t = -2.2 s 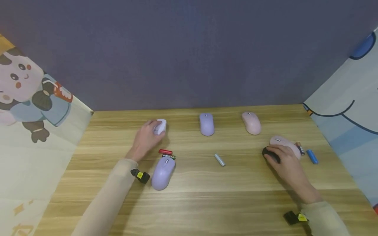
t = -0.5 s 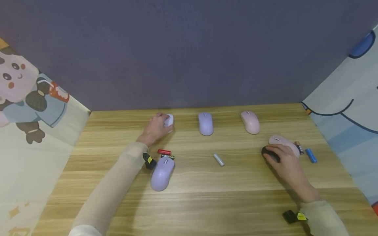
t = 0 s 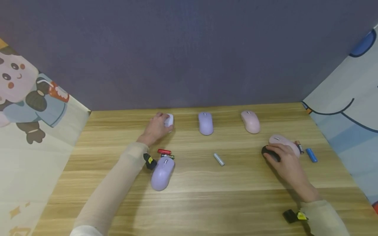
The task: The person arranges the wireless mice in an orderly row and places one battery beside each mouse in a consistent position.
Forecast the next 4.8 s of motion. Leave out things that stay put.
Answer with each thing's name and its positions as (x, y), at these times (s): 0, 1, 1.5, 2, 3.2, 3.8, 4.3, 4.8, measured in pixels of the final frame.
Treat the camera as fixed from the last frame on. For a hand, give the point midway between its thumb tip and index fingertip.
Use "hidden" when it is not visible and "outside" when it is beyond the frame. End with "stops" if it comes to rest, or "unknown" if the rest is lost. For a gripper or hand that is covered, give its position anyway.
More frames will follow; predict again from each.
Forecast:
left hand: (171, 122) (171, 122) (172, 122) (171, 121) (169, 135) (171, 155) (172, 165) (170, 167)

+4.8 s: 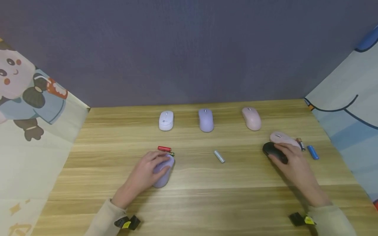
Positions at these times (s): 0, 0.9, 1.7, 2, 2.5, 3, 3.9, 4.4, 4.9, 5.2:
black mouse: (275, 153) (274, 155) (274, 155) (272, 156) (254, 148) (236, 145) (218, 142) (213, 142) stops
pale blue-gray battery: (219, 157) (219, 157) (219, 157) (219, 157) (219, 157) (219, 157) (218, 158) (213, 161) (209, 163) (208, 164)
right hand: (276, 151) (275, 155) (274, 155) (274, 156) (254, 147) (236, 144) (218, 140) (212, 140) stops

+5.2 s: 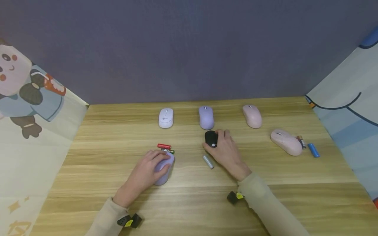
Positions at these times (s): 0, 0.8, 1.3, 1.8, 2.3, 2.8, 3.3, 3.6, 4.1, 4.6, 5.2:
right hand: (212, 139) (209, 141) (208, 141) (209, 141) (208, 141) (208, 141) (213, 138) (219, 140) (230, 142) (247, 142) (271, 139)

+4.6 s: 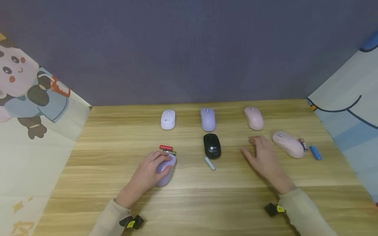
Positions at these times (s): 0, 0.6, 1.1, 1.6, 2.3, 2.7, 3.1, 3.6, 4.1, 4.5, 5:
pink mouse: (288, 144) (288, 144) (288, 144) (287, 143) (287, 144) (286, 143) (281, 143) (272, 142) (266, 142) stops
right hand: (248, 144) (272, 141) (282, 140) (285, 141) (286, 140) (286, 140) (280, 140) (272, 139) (267, 139) stops

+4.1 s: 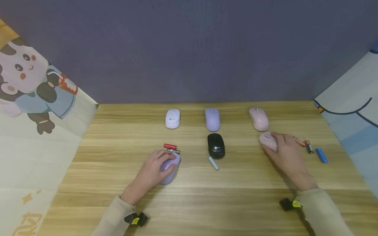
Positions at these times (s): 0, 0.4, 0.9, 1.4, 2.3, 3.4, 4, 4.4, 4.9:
purple mouse: (169, 168) (169, 168) (169, 168) (169, 169) (169, 169) (169, 168) (169, 167) (168, 167) (170, 158)

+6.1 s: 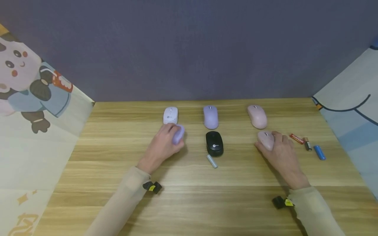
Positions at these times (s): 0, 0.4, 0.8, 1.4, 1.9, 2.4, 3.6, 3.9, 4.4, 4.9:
black and green battery: hidden hidden hidden hidden hidden (171, 161) (161, 188) (160, 191) (162, 165) (164, 163)
left hand: (182, 135) (182, 131) (183, 130) (184, 132) (185, 135) (184, 133) (174, 181) (165, 196) (166, 169) (168, 167)

